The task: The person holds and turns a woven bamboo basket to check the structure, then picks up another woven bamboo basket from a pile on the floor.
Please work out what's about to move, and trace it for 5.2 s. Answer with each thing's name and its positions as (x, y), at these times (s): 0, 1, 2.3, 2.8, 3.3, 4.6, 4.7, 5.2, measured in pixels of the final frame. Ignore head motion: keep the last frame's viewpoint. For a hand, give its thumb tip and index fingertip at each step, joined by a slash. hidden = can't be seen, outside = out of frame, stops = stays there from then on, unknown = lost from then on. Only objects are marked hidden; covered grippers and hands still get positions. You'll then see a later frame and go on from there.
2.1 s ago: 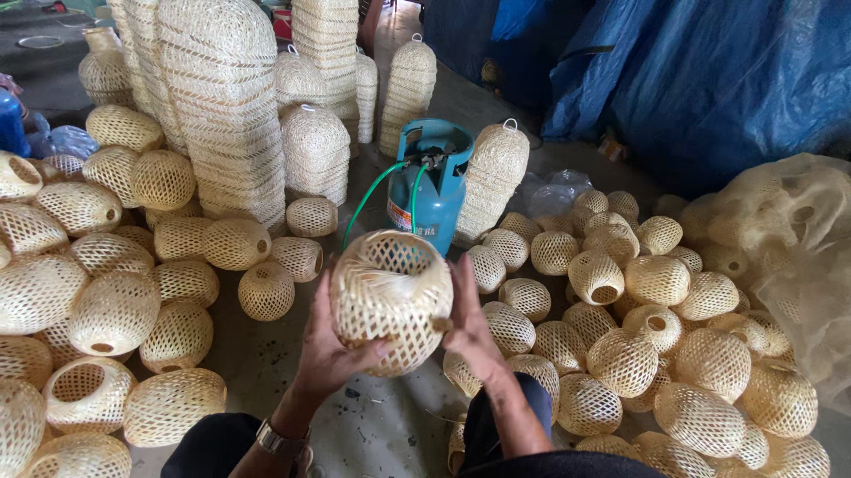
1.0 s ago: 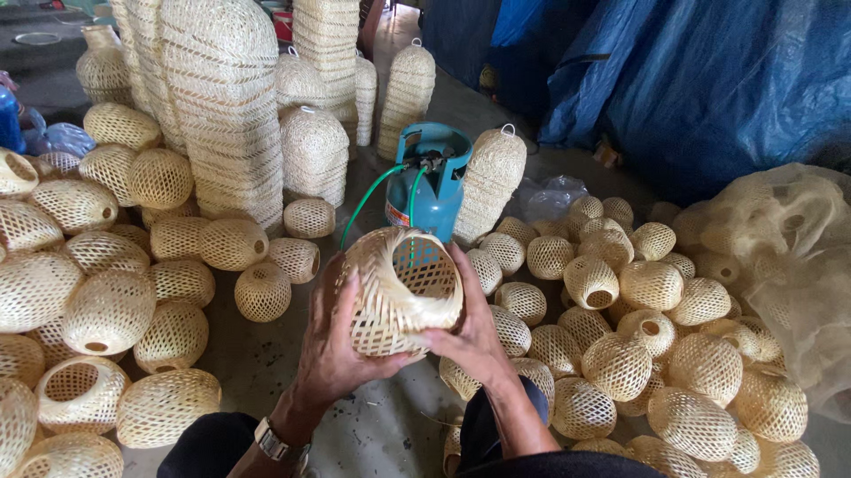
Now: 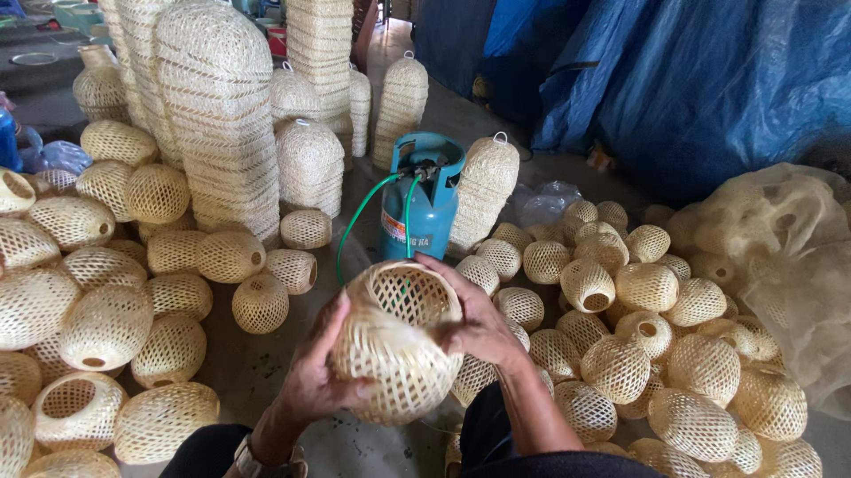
woven bamboo basket: (396, 341) (374, 321) (378, 280) (390, 300) (387, 316) outside outside outside
left hand: (374, 386)/(341, 292) (333, 304)/(329, 264) (316, 258)/(368, 268) (362, 320)/(320, 259) (388, 335)/(338, 260) outside outside (358, 319)/(343, 304)
right hand: (450, 345)/(421, 256) (434, 280)/(425, 229) (429, 302)/(430, 248) (435, 300)/(443, 241) (424, 300)/(431, 256) (260, 384)/(282, 347) (260, 385)/(281, 344) (275, 386)/(295, 336)

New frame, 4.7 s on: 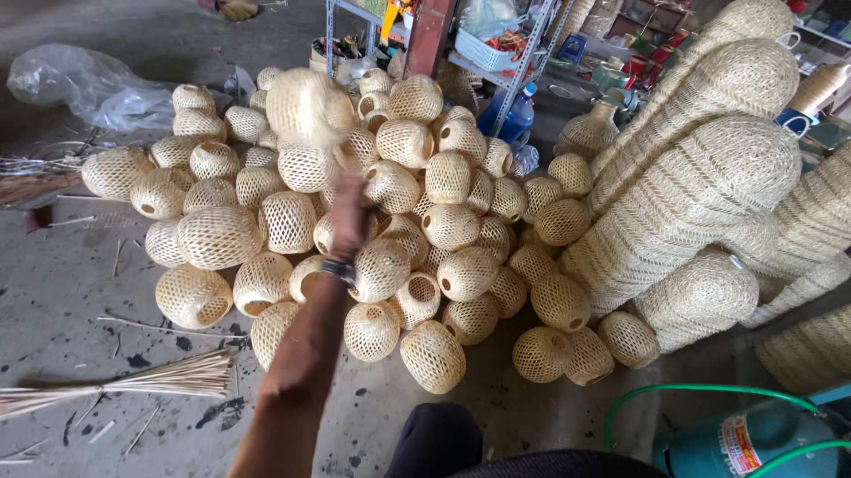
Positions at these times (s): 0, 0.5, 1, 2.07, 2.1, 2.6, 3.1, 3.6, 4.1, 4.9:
woven bamboo basket: (308, 109) (292, 103) (292, 103) hidden hidden hidden hidden hidden hidden hidden
left hand: (355, 187)/(352, 170) outside/(635, 466) outside outside/(528, 458) outside/(529, 457) outside/(548, 473) outside/(592, 401) outside/(694, 458) outside outside
right hand: (506, 419)/(540, 411) (510, 432)/(553, 419) (533, 454)/(587, 439) outside outside outside outside outside outside outside

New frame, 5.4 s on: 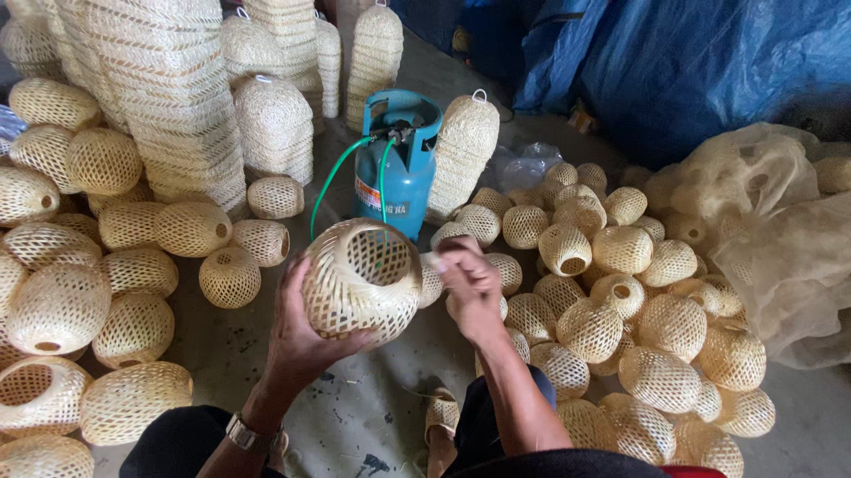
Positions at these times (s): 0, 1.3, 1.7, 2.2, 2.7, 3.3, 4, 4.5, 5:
woven bamboo basket: (363, 283) (374, 316) (374, 305) (380, 302) (378, 307) (380, 315) (388, 309) (390, 311) (381, 303)
left hand: (367, 338)/(302, 257) (364, 331)/(323, 258) (350, 307)/(329, 264) (377, 328)/(326, 251) (372, 350)/(321, 249) (377, 360)/(327, 246) (391, 361)/(340, 241) (394, 358)/(348, 246) (402, 356)/(360, 253)
right hand: (440, 266)/(435, 272) (396, 348)/(423, 241) (404, 329)/(424, 245) (397, 322)/(427, 247) (442, 302)/(427, 263) (427, 336)/(413, 299) (412, 326)/(438, 322) (410, 316)/(417, 305) (412, 305)/(418, 303)

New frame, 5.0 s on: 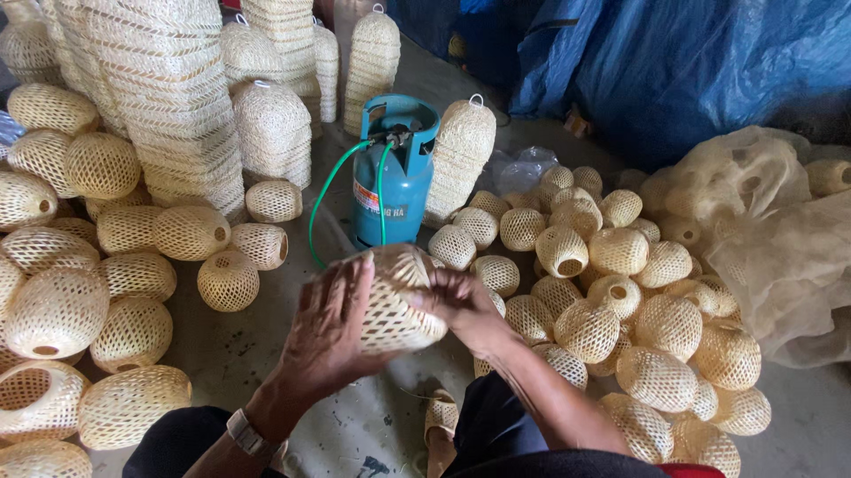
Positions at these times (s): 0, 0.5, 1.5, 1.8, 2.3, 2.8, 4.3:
woven bamboo basket: (382, 303) (366, 298) (354, 294) (346, 285) (350, 282) (362, 293) (392, 300)
left hand: (403, 355)/(361, 253) (390, 352)/(366, 267) (367, 354)/(352, 287) (353, 332)/(361, 291) (365, 339)/(337, 263) (377, 346)/(318, 254) (393, 348)/(335, 265)
right hand: (412, 305)/(419, 303) (408, 292)/(406, 290) (445, 266)/(430, 268) (396, 280)/(399, 281) (381, 307)/(369, 286) (390, 310)/(386, 287) (388, 279)/(380, 247)

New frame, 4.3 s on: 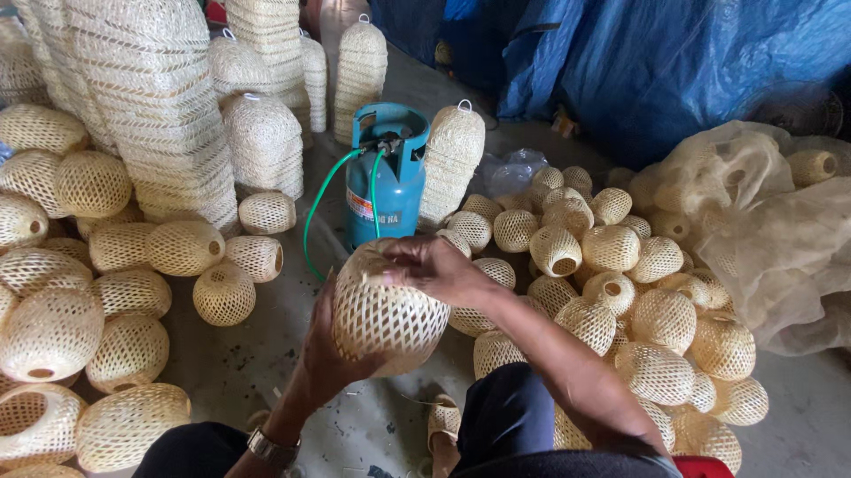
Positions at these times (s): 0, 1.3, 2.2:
left hand: (390, 356)/(329, 275) (369, 348)/(326, 270) (339, 339)/(344, 275)
right hand: (382, 287)/(374, 255) (401, 294)/(393, 280) (402, 298)/(394, 278)

